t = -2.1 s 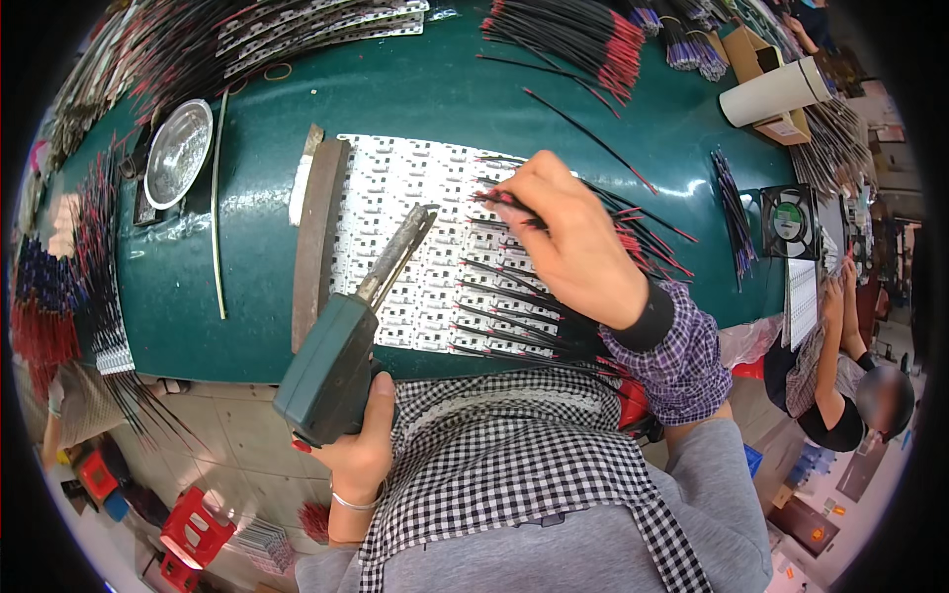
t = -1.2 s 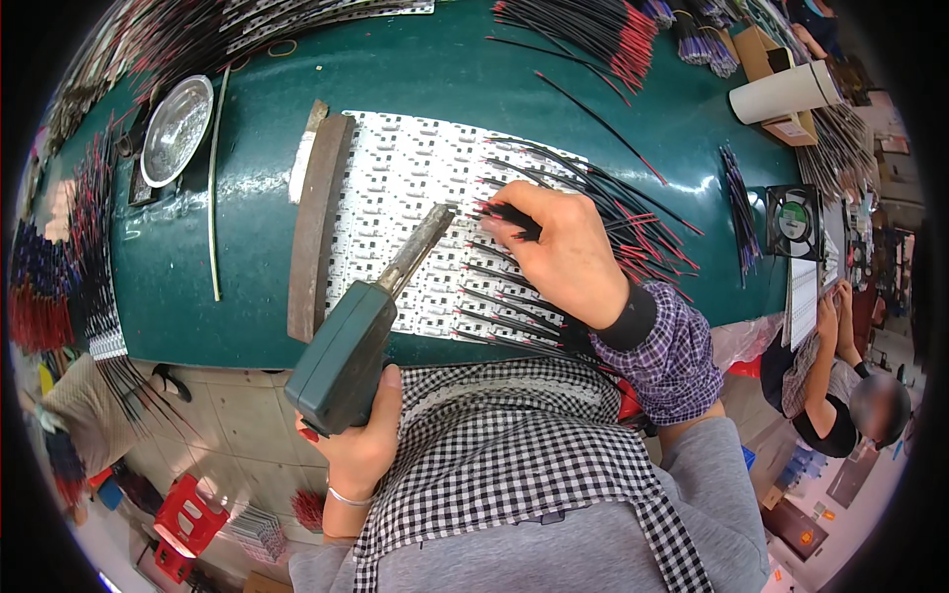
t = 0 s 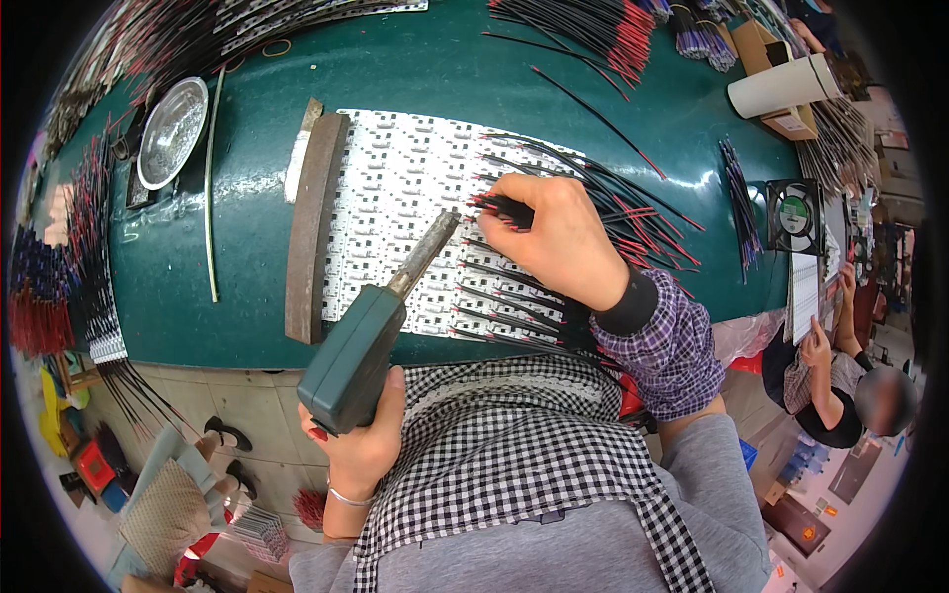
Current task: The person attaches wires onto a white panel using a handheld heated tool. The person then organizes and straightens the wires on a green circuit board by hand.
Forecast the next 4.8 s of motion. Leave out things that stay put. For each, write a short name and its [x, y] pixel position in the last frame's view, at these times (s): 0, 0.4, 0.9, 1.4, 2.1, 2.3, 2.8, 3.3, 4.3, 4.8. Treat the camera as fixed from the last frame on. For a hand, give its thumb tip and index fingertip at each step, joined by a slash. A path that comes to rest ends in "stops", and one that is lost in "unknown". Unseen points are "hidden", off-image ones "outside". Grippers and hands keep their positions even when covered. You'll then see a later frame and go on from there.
dark green soldering gun: [362, 341] [359, 346] [197, 305] [262, 307] [313, 368] [306, 376] [331, 330] [331, 348] [247, 390] hidden
white circuit board panel: [446, 227] [446, 227] [446, 227] [446, 227] [446, 227] [446, 227] [446, 227] [456, 252] [451, 262] [451, 262]
handful of black wires with red tips: [516, 212] [517, 212] [513, 215] [555, 232] [555, 238] [556, 246] [636, 287] [598, 296] [493, 172] [500, 170]
left hand: [391, 375]/[364, 346] [386, 377]/[358, 350] [249, 322]/[224, 292] [316, 333]/[283, 295] [365, 362]/[307, 342] [361, 362]/[306, 347] [365, 337]/[329, 332] [349, 346]/[310, 343] [312, 436]/[259, 382] [85, 442]/[52, 432]
right hand: [489, 217]/[495, 209] [489, 217]/[490, 207] [486, 221]/[497, 215] [528, 239]/[547, 236] [529, 250]/[547, 245] [537, 253]/[549, 244] [542, 325]/[530, 301] [487, 362]/[472, 330] [475, 179]/[461, 158] [470, 178]/[473, 162]

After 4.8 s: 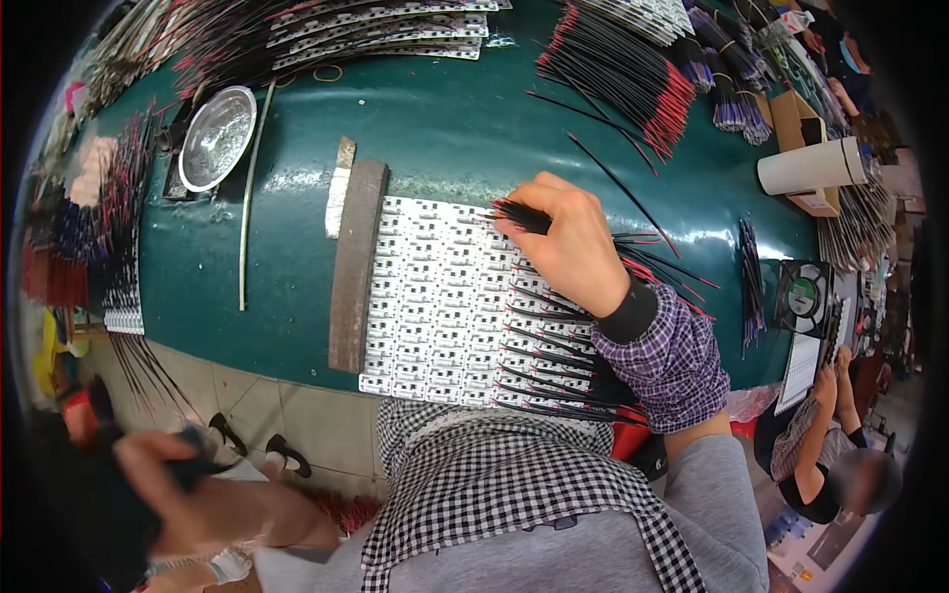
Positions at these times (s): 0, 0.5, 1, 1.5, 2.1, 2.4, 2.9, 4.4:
dark green soldering gun: [96, 497] [172, 427] [255, 364] [365, 320] [377, 321] [355, 336] [370, 328] [353, 344]
handful of black wires with red tips: [531, 221] [536, 200] [532, 204] [528, 216] [527, 215] [527, 212] [527, 207] [523, 236]

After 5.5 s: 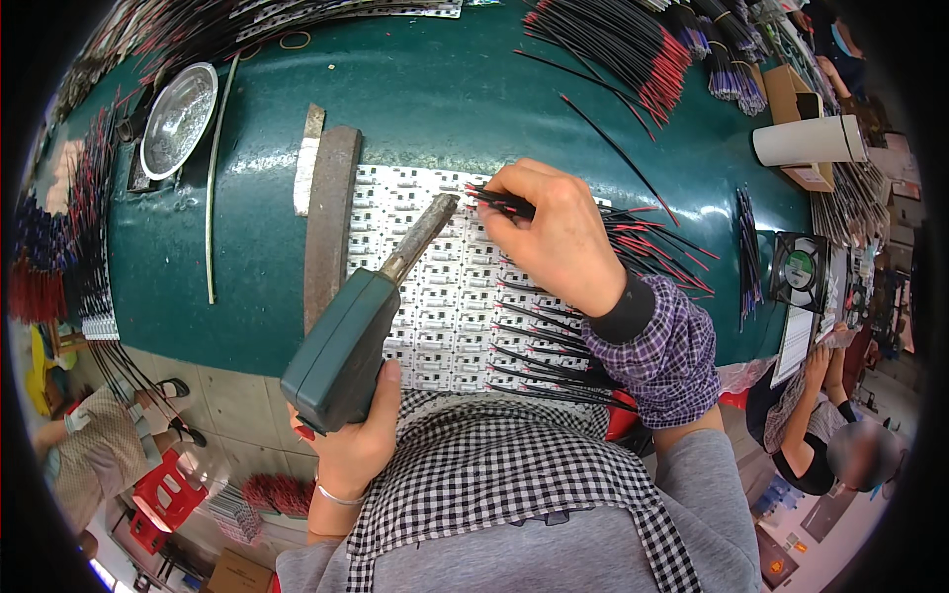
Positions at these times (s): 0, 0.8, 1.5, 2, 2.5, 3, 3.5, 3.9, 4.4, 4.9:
dark green soldering gun: [350, 331] [346, 337] [335, 348] [321, 355] [345, 348] [354, 345] [359, 348] [351, 353] [357, 354] [314, 370]
handful of black wires with red tips: [515, 206] [514, 204] [515, 198] [523, 232] [516, 228] [513, 226] [512, 225] [515, 220] [514, 219] [662, 204]
left hand: [389, 366]/[363, 343] [389, 369]/[360, 348] [383, 377]/[356, 354] [375, 385]/[345, 356] [382, 383]/[354, 354] [392, 385]/[359, 354] [398, 389]/[367, 362] [389, 389]/[358, 359] [391, 390]/[363, 363] [365, 395]/[330, 365]
right hand: [491, 213]/[494, 201] [490, 211]/[493, 198] [486, 203]/[494, 189] [500, 232]/[501, 210] [490, 233]/[496, 212] [488, 234]/[497, 216] [494, 235]/[498, 217] [484, 229]/[494, 213] [480, 226]/[490, 211] [637, 213]/[627, 185]

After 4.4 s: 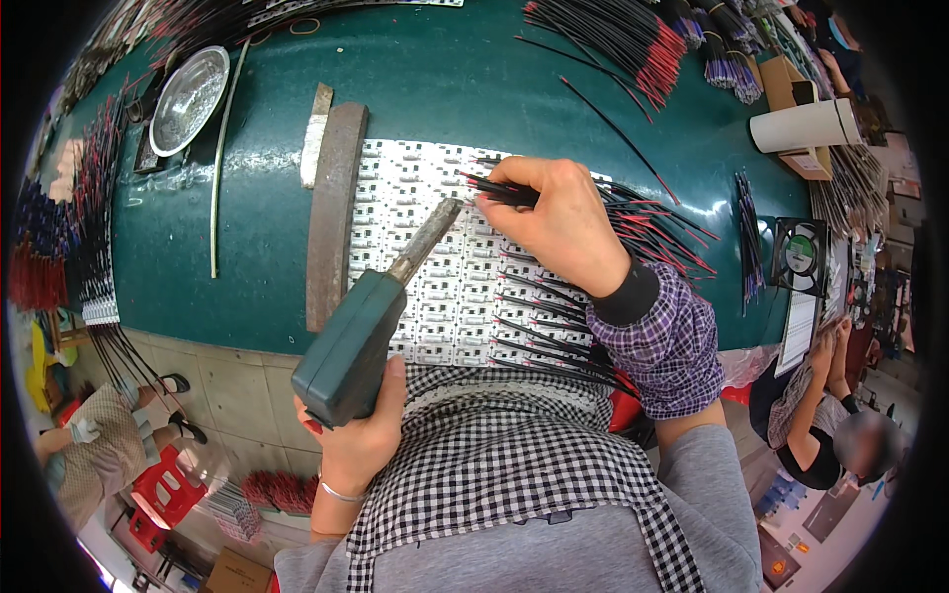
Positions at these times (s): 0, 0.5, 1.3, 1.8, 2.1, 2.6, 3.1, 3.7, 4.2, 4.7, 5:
dark green soldering gun: [359, 329] [315, 344] [333, 348] [347, 345] [360, 342] [345, 353] [357, 346] [322, 369] [322, 371] [340, 365] [356, 358]
handful of black wires with red tips: [517, 194] [660, 162] [516, 222] [514, 224] [513, 224] [510, 222] [512, 213] [515, 218] [511, 236] [505, 236] [503, 236]
left hand: [393, 367]/[365, 338] [367, 371]/[331, 338] [373, 378]/[340, 346] [385, 379]/[354, 346] [395, 377]/[368, 350] [387, 381]/[366, 362] [391, 380]/[364, 356] [366, 390]/[337, 365] [364, 391]/[339, 367] [375, 394]/[347, 364] [389, 392]/[362, 364]
right hand: [484, 201]/[494, 187] [636, 172]/[625, 144] [486, 226]/[493, 215] [484, 228]/[491, 217] [485, 226]/[491, 212] [486, 227]/[494, 220] [482, 221]/[494, 220] [488, 219]/[493, 208] [487, 247]/[490, 223] [482, 243]/[491, 228] [480, 241]/[492, 229]

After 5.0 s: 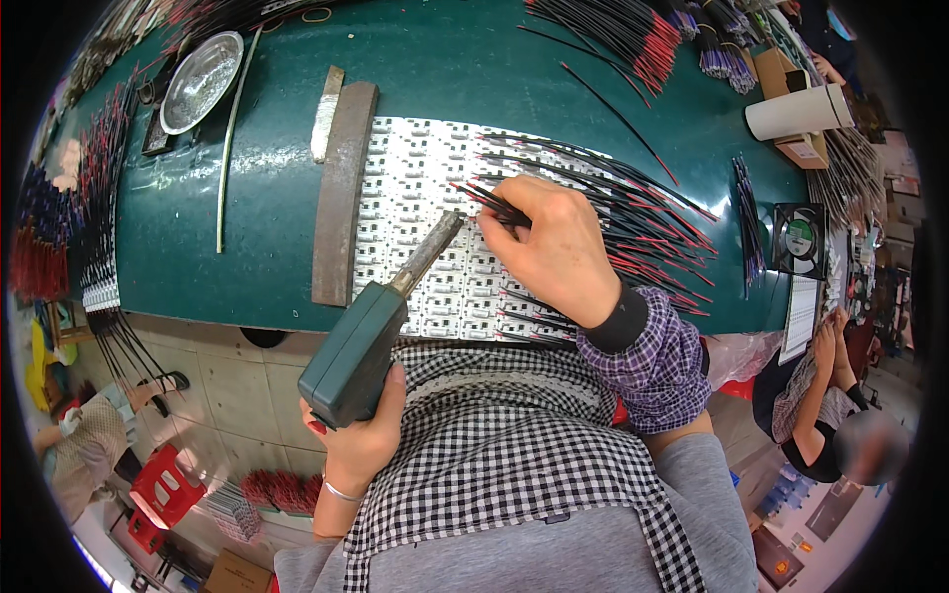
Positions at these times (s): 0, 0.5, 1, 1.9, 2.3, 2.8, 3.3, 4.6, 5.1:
dark green soldering gun: [362, 337] [352, 345] [362, 343] [331, 362] [338, 361] [343, 360] [363, 352] [361, 361] [322, 376]
handful of black wires with red tips: [512, 213] [510, 213] [512, 207] [532, 214] [522, 239] [516, 239] [513, 237] [512, 233] [527, 226]
left hand: [394, 373]/[368, 342] [394, 376]/[368, 349] [395, 378]/[370, 348] [374, 382]/[349, 356] [376, 387]/[349, 358] [380, 389]/[352, 356] [394, 387]/[368, 359] [392, 391]/[373, 376] [371, 397]/[333, 366]
right hand: [489, 217]/[501, 207] [491, 215]/[504, 212] [489, 216]/[498, 206] [507, 216]/[507, 196] [496, 244]/[500, 232] [491, 244]/[494, 226] [487, 240]/[495, 227] [487, 240]/[495, 222] [515, 234]/[511, 218]

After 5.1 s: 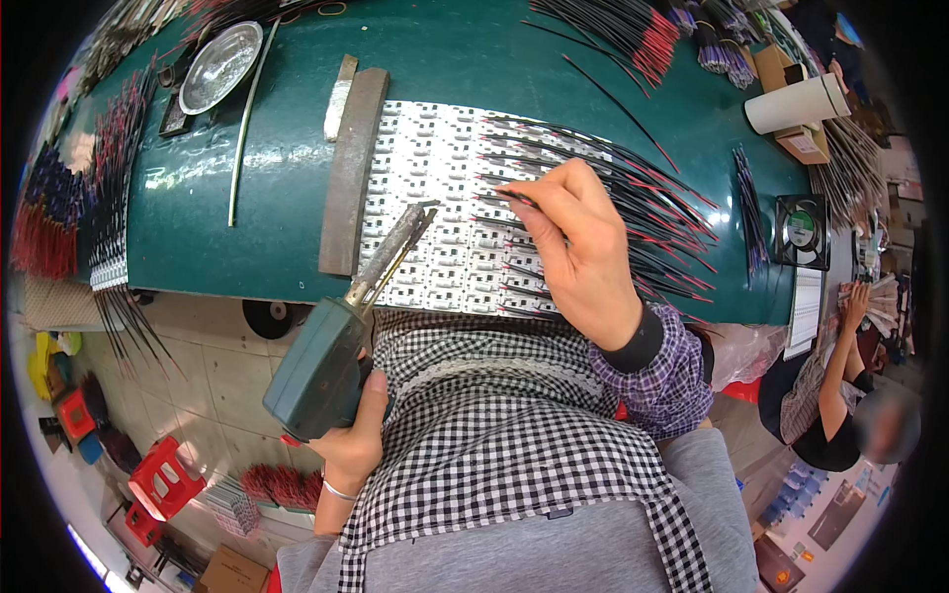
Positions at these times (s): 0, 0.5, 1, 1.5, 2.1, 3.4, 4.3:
dark green soldering gun: [325, 353] [329, 354] [357, 350] [365, 347] [363, 352] [337, 360] [336, 361]
handful of black wires with red tips: [529, 203] [520, 242] [519, 245] [517, 244] [520, 240] [528, 238] [529, 251]
left hand: [372, 377]/[336, 343] [372, 377]/[342, 346] [390, 381]/[364, 352] [395, 377]/[379, 364] [392, 380]/[375, 369] [377, 387]/[346, 357] [380, 386]/[347, 357]
right hand: [518, 212]/[514, 196] [496, 245]/[494, 232] [492, 246]/[496, 236] [492, 246]/[496, 237] [490, 242]/[495, 229] [516, 242]/[511, 228] [503, 250]/[501, 230]

